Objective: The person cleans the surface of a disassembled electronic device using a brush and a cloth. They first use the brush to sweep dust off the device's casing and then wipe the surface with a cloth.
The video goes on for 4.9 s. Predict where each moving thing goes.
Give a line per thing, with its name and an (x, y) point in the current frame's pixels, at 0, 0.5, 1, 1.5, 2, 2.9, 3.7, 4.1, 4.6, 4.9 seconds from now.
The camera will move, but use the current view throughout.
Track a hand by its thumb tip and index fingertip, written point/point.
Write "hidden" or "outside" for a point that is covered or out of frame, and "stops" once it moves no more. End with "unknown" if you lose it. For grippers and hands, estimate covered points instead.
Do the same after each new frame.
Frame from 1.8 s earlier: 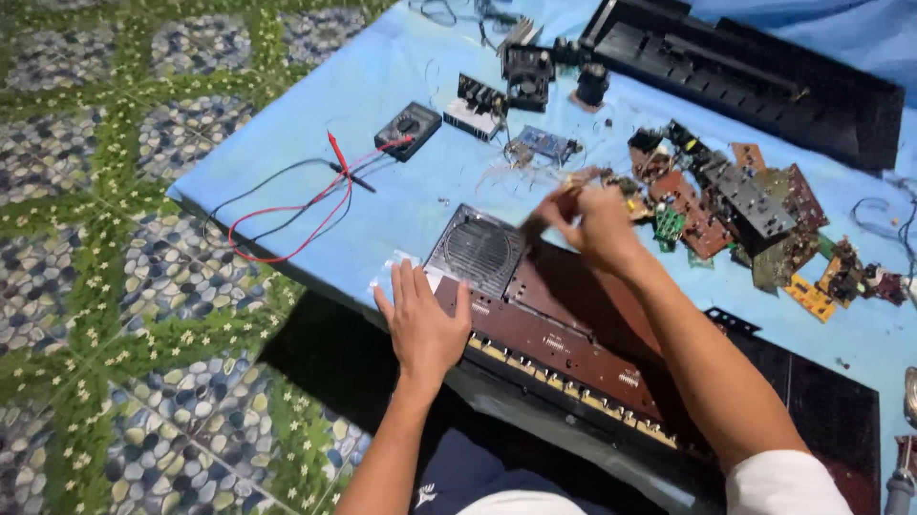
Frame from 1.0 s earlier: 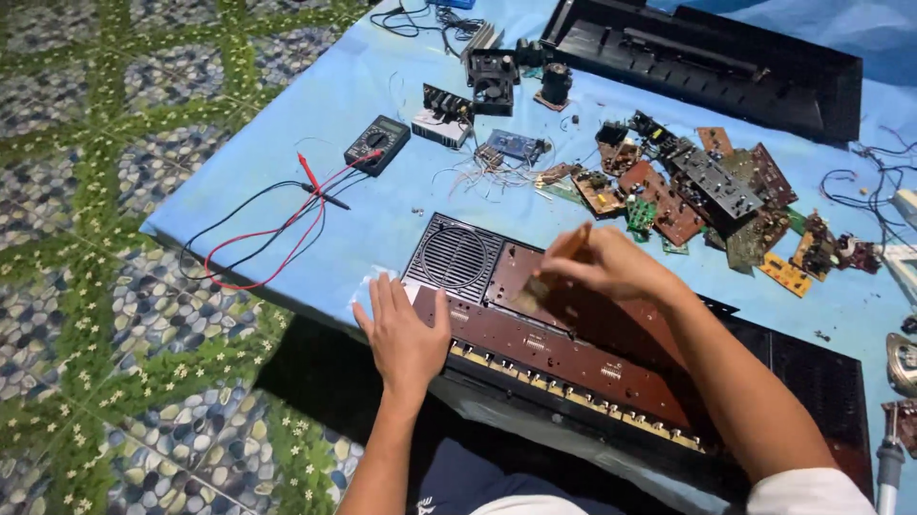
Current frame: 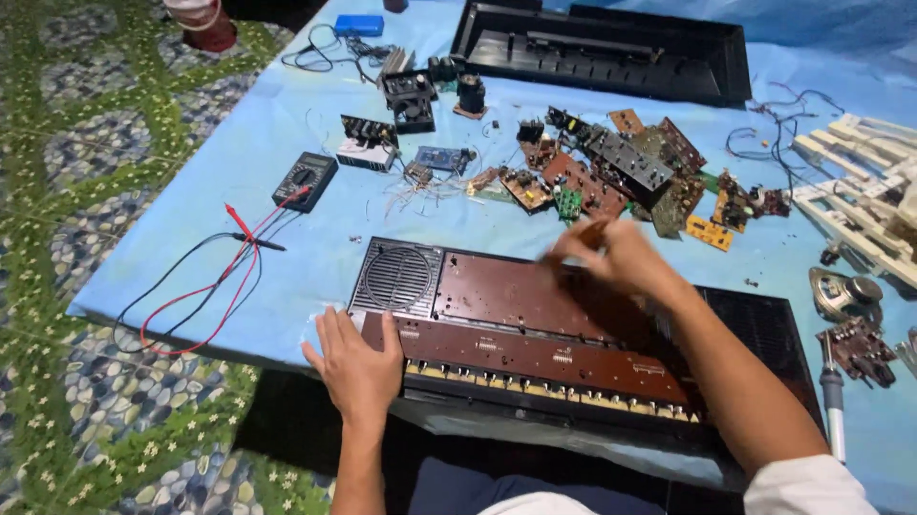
orange-handled paintbrush: (576, 243) (581, 285) (617, 244) (624, 292) (664, 234) (664, 291) (733, 262) (751, 268) (749, 291) (759, 316)
right hand: (567, 249)/(562, 250) (574, 296)/(568, 300) (600, 247)/(600, 242) (623, 302)/(616, 302) (650, 241)/(650, 238) (662, 296)/(655, 297) (729, 264)/(727, 260) (746, 270)/(744, 271) (748, 299)/(740, 296) (756, 328)/(749, 328)

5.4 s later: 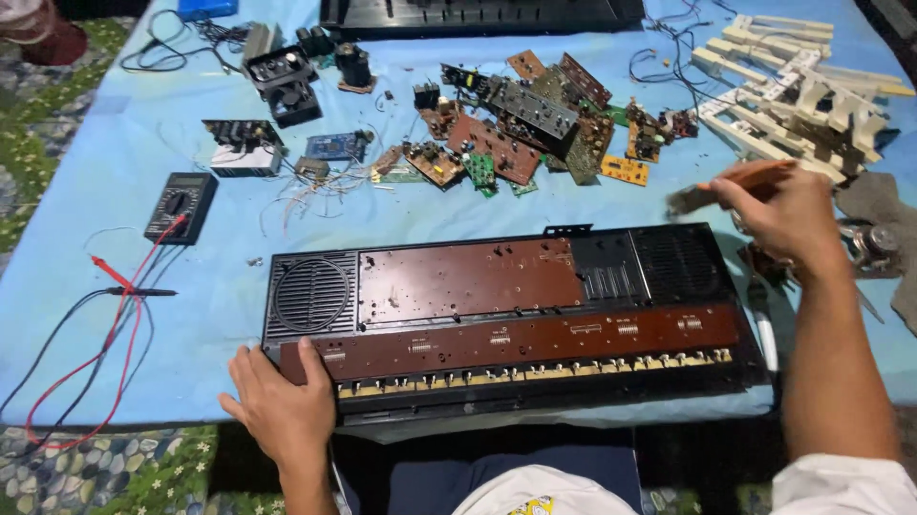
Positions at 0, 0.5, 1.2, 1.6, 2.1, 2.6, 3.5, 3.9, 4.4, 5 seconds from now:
orange-handled paintbrush: (726, 186) (701, 260) (736, 243) (787, 205) (769, 255) (810, 220) (737, 253) (772, 241) (717, 240) (764, 203)
right hand: (721, 190)/(724, 179) (700, 267)/(696, 271) (738, 249)/(734, 249) (776, 211)/(785, 208) (765, 260)/(754, 260) (802, 223)/(812, 222) (730, 252)/(752, 256) (773, 231)/(797, 248) (722, 241)/(727, 241) (746, 205)/(750, 211)

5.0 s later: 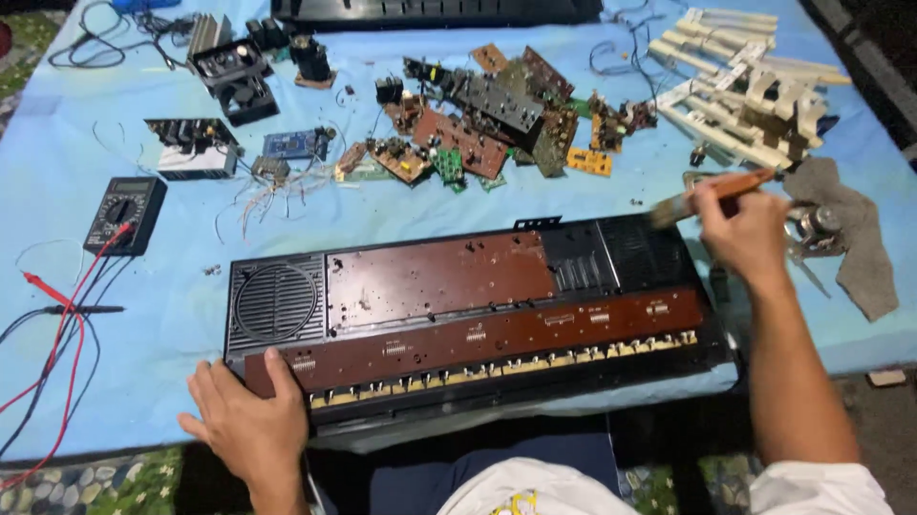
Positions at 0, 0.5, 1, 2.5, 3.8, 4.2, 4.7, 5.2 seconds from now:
orange-handled paintbrush: (709, 193) (697, 201) (744, 245) (720, 242) stops
grey cloth: (855, 229) (855, 229) (855, 229) (842, 192) (609, 232) (601, 242) (584, 238) (554, 241)
left hand: (272, 354)/(230, 366) (273, 355)/(227, 365) (270, 361)/(220, 357) (206, 434)/(202, 430) (309, 378)/(257, 357) (360, 378)/(302, 341) (357, 376)/(305, 345) (354, 374)/(304, 350)
right hand: (696, 194)/(698, 201) (697, 194)/(698, 206) (734, 252)/(738, 234) (875, 196)/(868, 194) (636, 243)/(637, 229) (640, 244)/(630, 230) (612, 256)/(609, 242) (571, 270)/(573, 255)

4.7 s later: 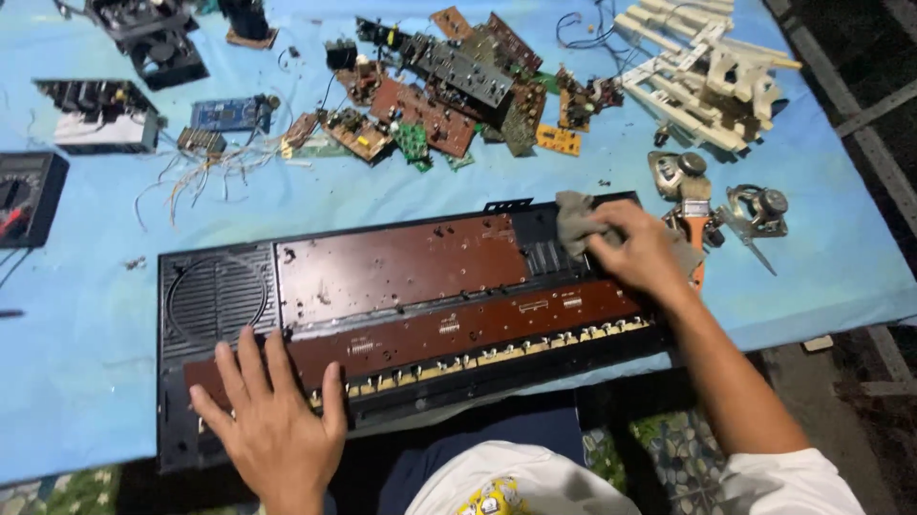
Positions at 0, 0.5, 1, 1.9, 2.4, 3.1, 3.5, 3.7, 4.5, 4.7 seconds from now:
grey cloth: (587, 226) (568, 233) (567, 239) (570, 231) (572, 227) (562, 235) (563, 247) (552, 256) (583, 191) (589, 189)
left hand: (332, 370)/(270, 338) (329, 369)/(269, 344) (334, 373)/(275, 346) (476, 330)/(442, 282) (473, 317)/(447, 289) (468, 315)/(440, 286) stops
right hand: (596, 238)/(593, 223) (558, 253)/(561, 238) (556, 263)/(548, 242) (562, 260)/(549, 241) (581, 254)/(569, 237) (582, 268)/(565, 258) (562, 276)/(561, 279) (541, 289)/(533, 287) (582, 218)/(592, 210) (614, 210)/(622, 206)

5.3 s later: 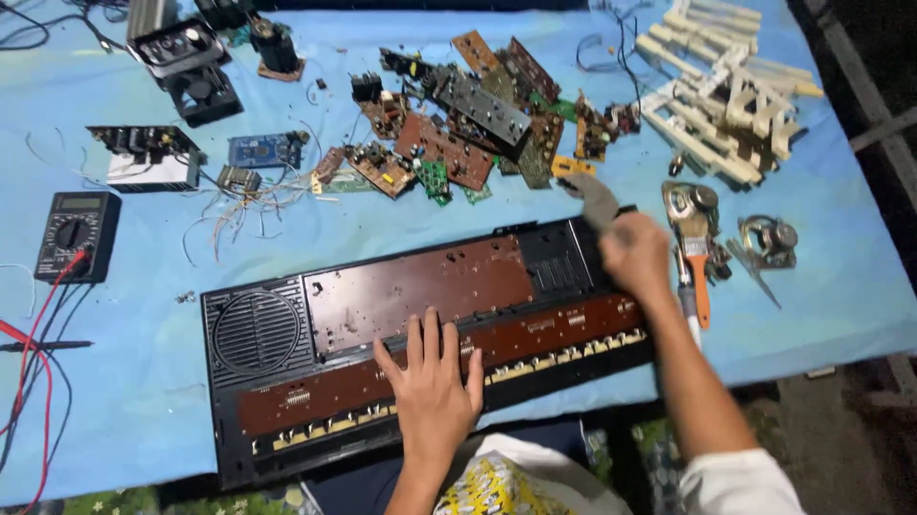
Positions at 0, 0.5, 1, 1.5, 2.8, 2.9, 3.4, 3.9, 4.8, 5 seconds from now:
grey cloth: (596, 203) (571, 211) (576, 213) (566, 224) (596, 244) (627, 243) (576, 271) (394, 308) (373, 305) (478, 295)
left hand: (477, 354)/(446, 327) (476, 357)/(446, 328) (476, 355)/(446, 327) (476, 354)/(446, 326) (482, 362)/(454, 333) (480, 360)/(451, 330) (477, 362)/(447, 331) (444, 382)/(401, 348) (365, 399)/(323, 368) (368, 400)/(327, 367)
right hand: (612, 240)/(616, 230) (585, 252)/(580, 240) (587, 248)/(581, 234) (576, 257)/(573, 236) (641, 282)/(627, 265) (677, 252)/(662, 241) (613, 285)/(589, 273) (373, 327)/(349, 310) (380, 332)/(354, 322) (499, 311)/(477, 295)

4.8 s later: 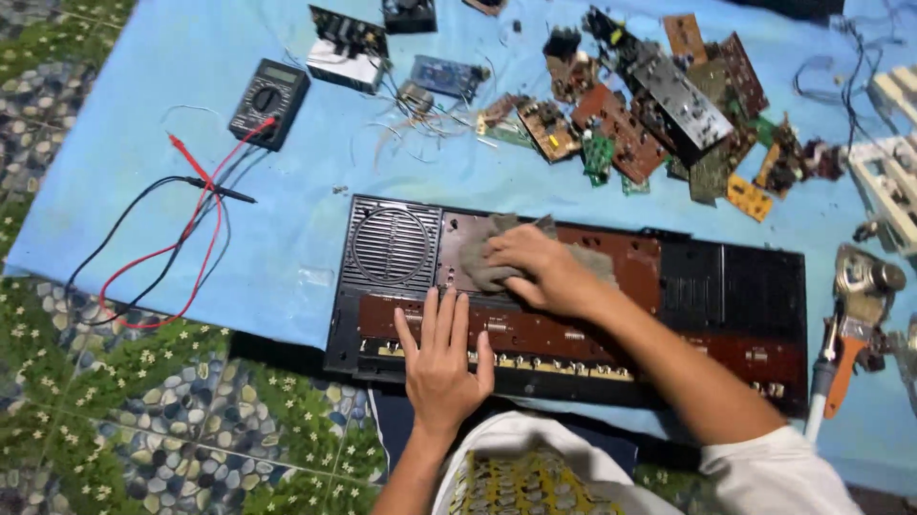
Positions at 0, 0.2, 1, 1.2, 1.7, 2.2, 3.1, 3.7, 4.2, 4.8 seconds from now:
grey cloth: (516, 253) (618, 282) (660, 296) (661, 295) (492, 253) (434, 237) (429, 225) (370, 205) (388, 224) (470, 232)
left hand: (485, 338)/(461, 294) (487, 340)/(465, 295) (479, 338)/(464, 295) (476, 334)/(462, 297) (466, 337)/(460, 314) (462, 344)/(453, 320) (469, 349)/(458, 324) stops
right hand: (512, 281)/(494, 263) (635, 306)/(618, 282) (643, 320)/(648, 305) (662, 325)/(662, 311) (414, 283)/(403, 270) (385, 277)/(358, 271) (403, 228)/(392, 214) (361, 204)/(367, 192) (397, 237)/(391, 223) (407, 265)/(400, 251)

